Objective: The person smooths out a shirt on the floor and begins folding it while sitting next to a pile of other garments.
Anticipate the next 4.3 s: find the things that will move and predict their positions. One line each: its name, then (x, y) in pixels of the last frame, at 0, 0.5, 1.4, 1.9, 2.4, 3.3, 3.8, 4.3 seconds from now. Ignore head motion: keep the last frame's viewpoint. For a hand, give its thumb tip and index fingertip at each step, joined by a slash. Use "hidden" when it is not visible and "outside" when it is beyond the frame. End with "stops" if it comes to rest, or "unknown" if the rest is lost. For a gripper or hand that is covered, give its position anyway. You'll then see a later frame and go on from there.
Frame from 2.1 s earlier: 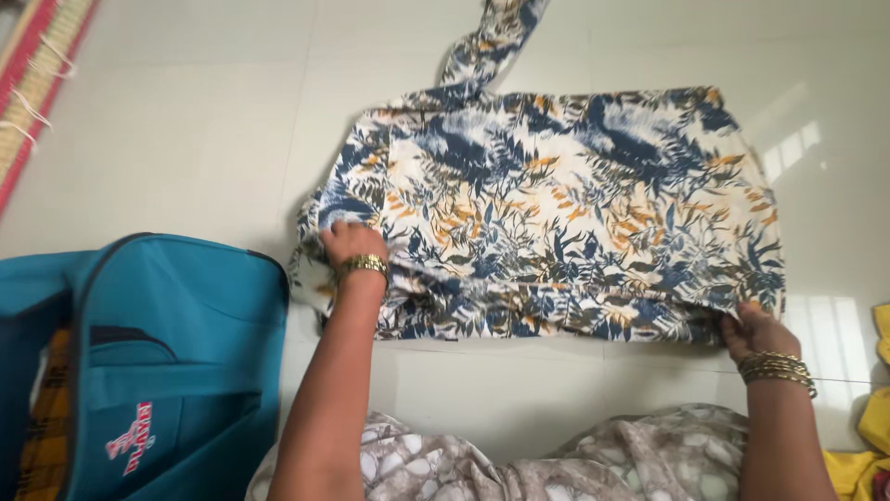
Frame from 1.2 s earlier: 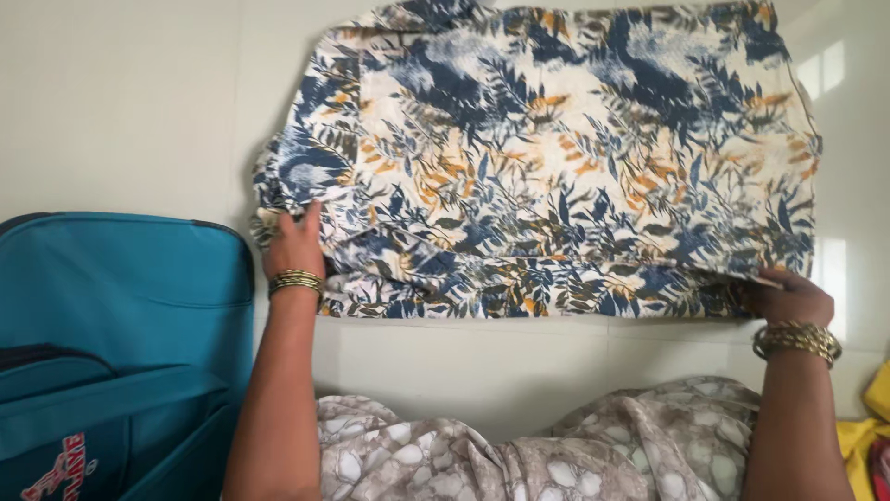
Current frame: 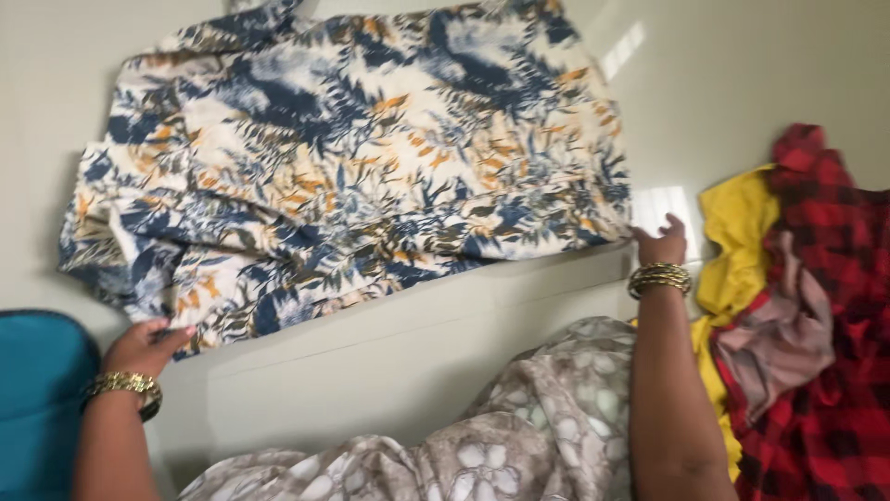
leaf-print long-sleeved shirt: (364, 167) (381, 180) (379, 186) (383, 191) (406, 176) (408, 163) (418, 168) (438, 188)
left hand: (195, 335)/(169, 326) (216, 346)/(189, 331) (212, 256)/(199, 264) (217, 256)/(199, 258) (222, 307)/(203, 293) (341, 273)/(297, 233) (366, 285)/(346, 246) (250, 346)/(248, 340)
right hand: (631, 229)/(669, 216) (627, 237)/(653, 223) (586, 199)/(598, 191) (592, 192)/(605, 168) (452, 282)/(434, 260) (453, 295)/(441, 259) (454, 297)/(444, 256) (464, 320)/(461, 282)

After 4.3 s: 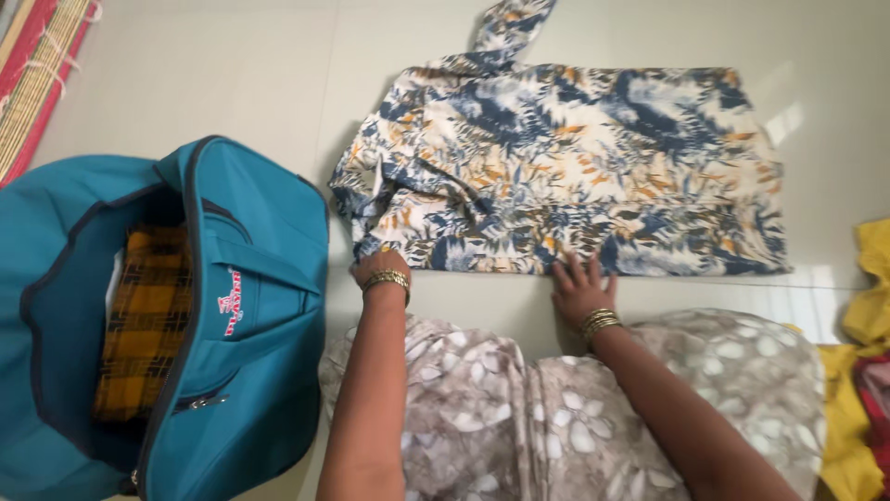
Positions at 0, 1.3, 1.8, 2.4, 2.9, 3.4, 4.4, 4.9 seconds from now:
leaf-print long-sleeved shirt: (559, 171) (515, 185) (518, 171) (529, 164) (543, 150) stops
left hand: (393, 259)/(387, 262) (492, 255)/(478, 234) (503, 257)/(489, 222) (504, 257)/(489, 224) (506, 237)/(495, 210) (490, 230)/(473, 202) (409, 228)/(377, 231) (375, 236)/(342, 248)
right hand: (552, 296)/(556, 264) (688, 242)/(703, 235) (682, 204)/(690, 203) (672, 194)/(680, 186) (547, 222)/(554, 203) (657, 199)/(678, 187) (558, 233)/(568, 205) (556, 234)/(567, 208)

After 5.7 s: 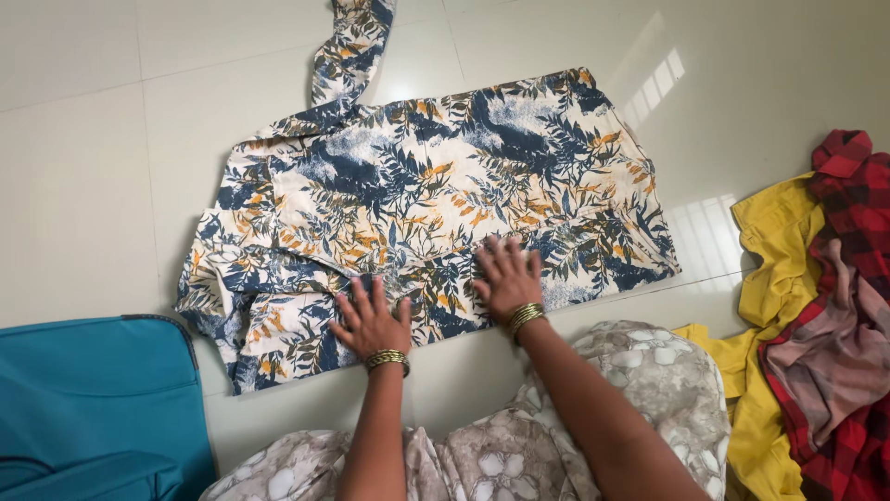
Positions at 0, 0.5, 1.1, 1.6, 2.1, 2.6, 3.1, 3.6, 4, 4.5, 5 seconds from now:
left hand: (404, 301)/(371, 279) (309, 322)/(267, 337) (361, 305)/(322, 291) (329, 323)/(283, 334) (447, 326)/(432, 293) (353, 332)/(309, 331) (284, 337)/(238, 360) (399, 272)/(378, 247) (345, 261)/(310, 244) (357, 260)/(337, 237) (361, 260)/(342, 237)
right hand: (473, 283)/(478, 252) (572, 248)/(600, 230) (541, 240)/(559, 213) (578, 249)/(602, 224) (465, 316)/(462, 286) (449, 325)/(444, 290) (483, 294)/(492, 261) (417, 294)/(415, 262) (523, 212)/(543, 188) (397, 269)/(390, 246) (497, 174)/(514, 152)

